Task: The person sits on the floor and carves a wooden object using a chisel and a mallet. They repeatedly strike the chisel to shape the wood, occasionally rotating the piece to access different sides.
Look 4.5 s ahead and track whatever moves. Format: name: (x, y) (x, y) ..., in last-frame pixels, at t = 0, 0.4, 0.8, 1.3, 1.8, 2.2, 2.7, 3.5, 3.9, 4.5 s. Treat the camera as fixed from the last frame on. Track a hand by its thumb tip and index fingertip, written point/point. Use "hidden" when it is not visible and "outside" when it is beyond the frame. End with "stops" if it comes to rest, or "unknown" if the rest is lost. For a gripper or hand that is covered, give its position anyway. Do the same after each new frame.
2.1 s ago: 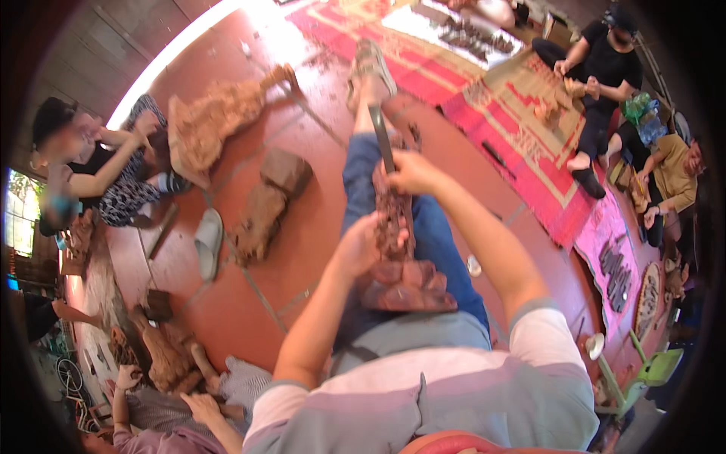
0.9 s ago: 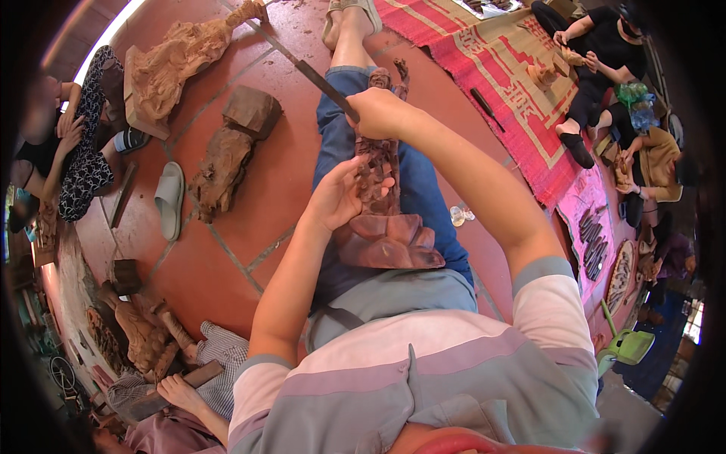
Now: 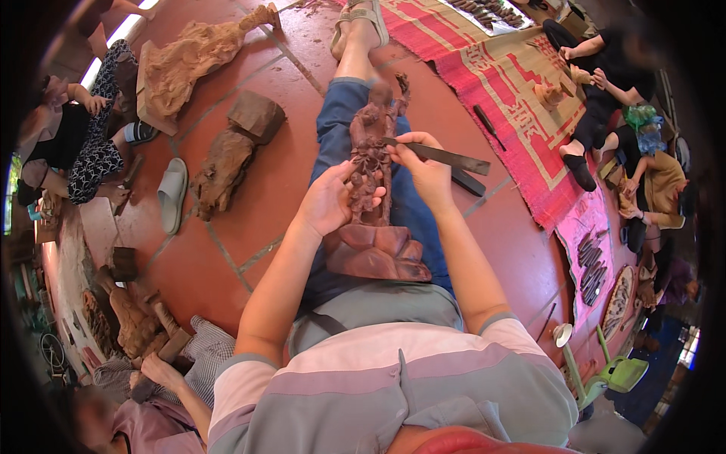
flat metal chisel: (440, 155) (412, 178) (434, 172) (429, 160) (429, 173) (417, 164) (450, 173) (454, 214) (458, 225) (400, 250)
left hand: (347, 161)/(371, 161) (350, 165)/(372, 165) (362, 164)/(383, 170) (363, 159)/(380, 153) (353, 163)/(372, 160) (351, 165)/(374, 164) (340, 171)/(361, 168) (355, 185)/(365, 176) (349, 191)/(354, 181) (357, 193)/(362, 177)
right hand: (400, 142)/(398, 139) (380, 157)/(378, 145) (391, 150)/(391, 150) (392, 147)/(393, 148) (382, 155)/(382, 154) (381, 152)/(382, 152) (410, 156)/(416, 154) (420, 203)/(426, 199) (422, 210)/(422, 203) (385, 229)/(375, 218)

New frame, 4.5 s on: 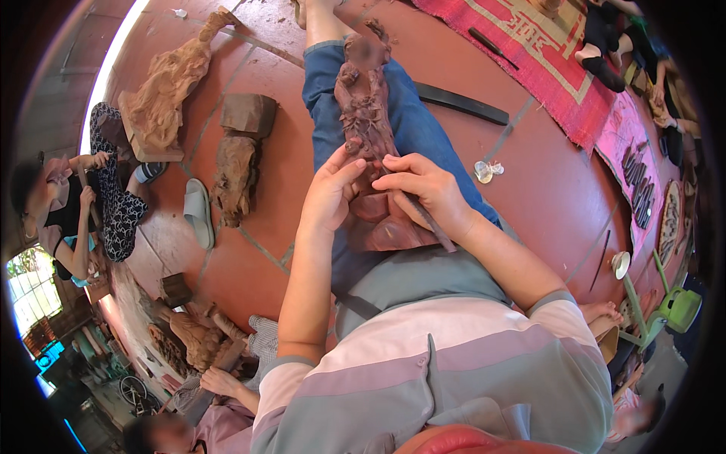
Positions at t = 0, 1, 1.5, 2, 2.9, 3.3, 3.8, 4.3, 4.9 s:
flat metal chisel: (420, 211) (425, 213) (453, 197) (449, 199) (423, 227) (418, 231) (410, 231) (405, 238) (405, 233)
left hand: (360, 160)/(363, 141) (353, 155)/(363, 139) (366, 148)/(374, 131) (367, 145)/(375, 128) (353, 156)/(363, 140) (352, 156)/(362, 140) (346, 155)/(358, 139) (354, 156)/(366, 140) (352, 153)/(365, 139)
right hand: (398, 192)/(382, 183) (405, 205)/(401, 203) (418, 176)/(419, 186) (418, 176)/(415, 187) (402, 213)/(404, 211) (396, 212)/(402, 214) (389, 211)/(391, 206) stops

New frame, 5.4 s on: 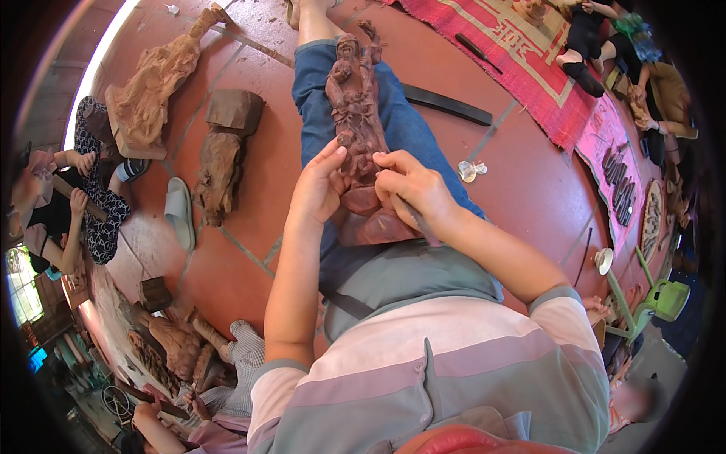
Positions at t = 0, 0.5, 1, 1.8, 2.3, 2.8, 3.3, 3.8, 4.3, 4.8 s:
flat metal chisel: (412, 212) (409, 219) (409, 223) (482, 149) (438, 207) (425, 197) (425, 206) (421, 209) (416, 212) (413, 215)
left hand: (341, 148)/(354, 133) (340, 149)/(353, 134) (342, 148)/(355, 134) (314, 172)/(324, 159) (315, 182)/(332, 172) (338, 192)/(339, 171) (338, 201)/(335, 176) (340, 198)/(335, 173) (343, 197)/(336, 172) (347, 194)/(340, 170)
right hand: (387, 201)/(390, 199) (386, 206)/(385, 202) (388, 202)/(387, 202) (455, 138)/(457, 126) (404, 197)/(395, 188) (393, 194)/(391, 187) (392, 201)/(389, 190) (391, 202)/(386, 191) (392, 208)/(384, 194) (392, 208)/(385, 196)

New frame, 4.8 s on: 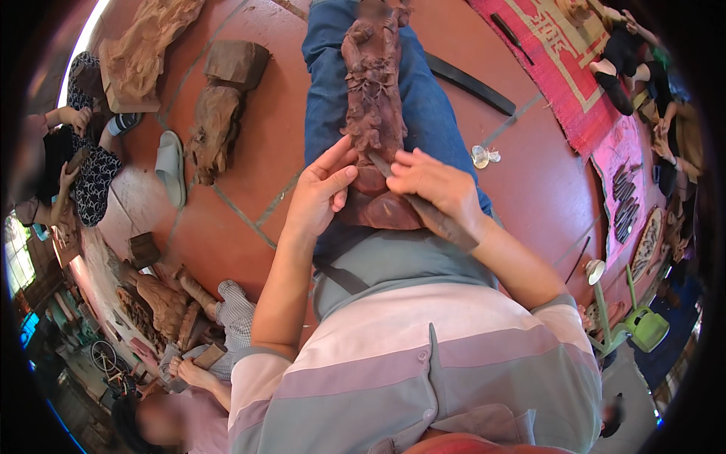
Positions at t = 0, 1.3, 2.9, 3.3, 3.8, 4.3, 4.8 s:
flat metal chisel: (422, 204) (402, 189) (427, 167) (402, 189) (417, 171) (412, 157) (394, 136)
left hand: (352, 168)/(346, 139) (366, 169)/(359, 134) (364, 193)/(349, 157) (368, 196)/(354, 158) (376, 229)/(351, 155) (378, 230)/(346, 155) (376, 231)/(344, 154)
right hand: (400, 192)/(395, 180) (377, 183)/(375, 176) (381, 165)/(376, 156) (380, 170)/(374, 162) (374, 167)/(375, 163) (371, 170)/(374, 165) (363, 162)/(366, 155)

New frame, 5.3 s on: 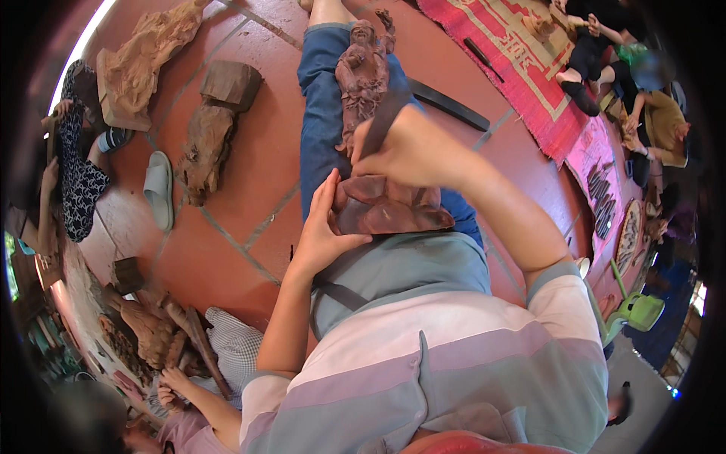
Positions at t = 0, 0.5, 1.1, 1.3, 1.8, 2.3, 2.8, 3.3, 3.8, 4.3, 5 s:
reddish-brown carved wooden statue: (363, 119) (374, 122) (375, 119) (370, 122) (372, 123) (373, 125) (373, 126) (370, 133) stops
flat metal chisel: (380, 127) (489, 139) (482, 140) (473, 139) (447, 187) (440, 184) (434, 189) (444, 174) (439, 178) (431, 205) (397, 188)
left hand: (366, 239)/(335, 170) (343, 176)/(345, 170) (351, 177)/(357, 169) (345, 180)/(351, 169) (350, 193)/(340, 174) (363, 203)/(338, 172) (367, 203)/(343, 172) (316, 191)/(313, 171) (334, 168)/(345, 162) (338, 170)/(351, 170) (335, 167)/(347, 164)
right hand: (365, 168)/(364, 158) (457, 135)/(456, 132) (450, 133)/(451, 135) (447, 135)/(446, 134) (400, 179)/(395, 168) (393, 181)/(389, 172) (392, 181)/(386, 173) (392, 176)/(386, 168) (393, 180)/(384, 167) (389, 192)/(382, 179) (369, 176)/(368, 167)

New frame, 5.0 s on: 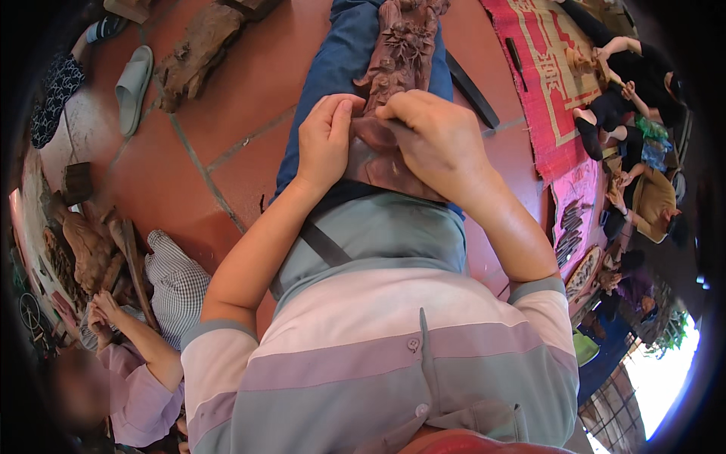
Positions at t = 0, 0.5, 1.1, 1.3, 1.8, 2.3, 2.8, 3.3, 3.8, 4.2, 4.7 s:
reddish-brown carved wooden statue: (397, 77) (393, 80) (393, 80) (393, 80) (387, 75) (395, 77) (393, 64) (401, 65) (409, 59) (406, 61) (406, 65)
flat metal chisel: (415, 145) (438, 115) (441, 169) (447, 142) (433, 100) (446, 99) (355, 92) (293, 128) (268, 170) (266, 164) (257, 153)
left hand: (344, 102)/(357, 104) (350, 246)/(366, 224) (304, 233)/(305, 227) (317, 206)/(320, 205) (359, 188)/(352, 106) (361, 185)/(350, 110) (354, 182)/(348, 113) (333, 118)/(331, 103) (346, 138)/(349, 112) (336, 132)/(339, 109) (328, 125)/(334, 105)
right hand: (389, 123)/(391, 112) (399, 117)/(400, 111) (403, 132)/(400, 125) (401, 126)/(398, 117) (396, 113)/(389, 105) (393, 112)/(391, 106) (365, 114)/(363, 98) (277, 145)/(276, 123) (258, 211)/(288, 162) (251, 205)/(287, 158) (246, 188)/(280, 149)

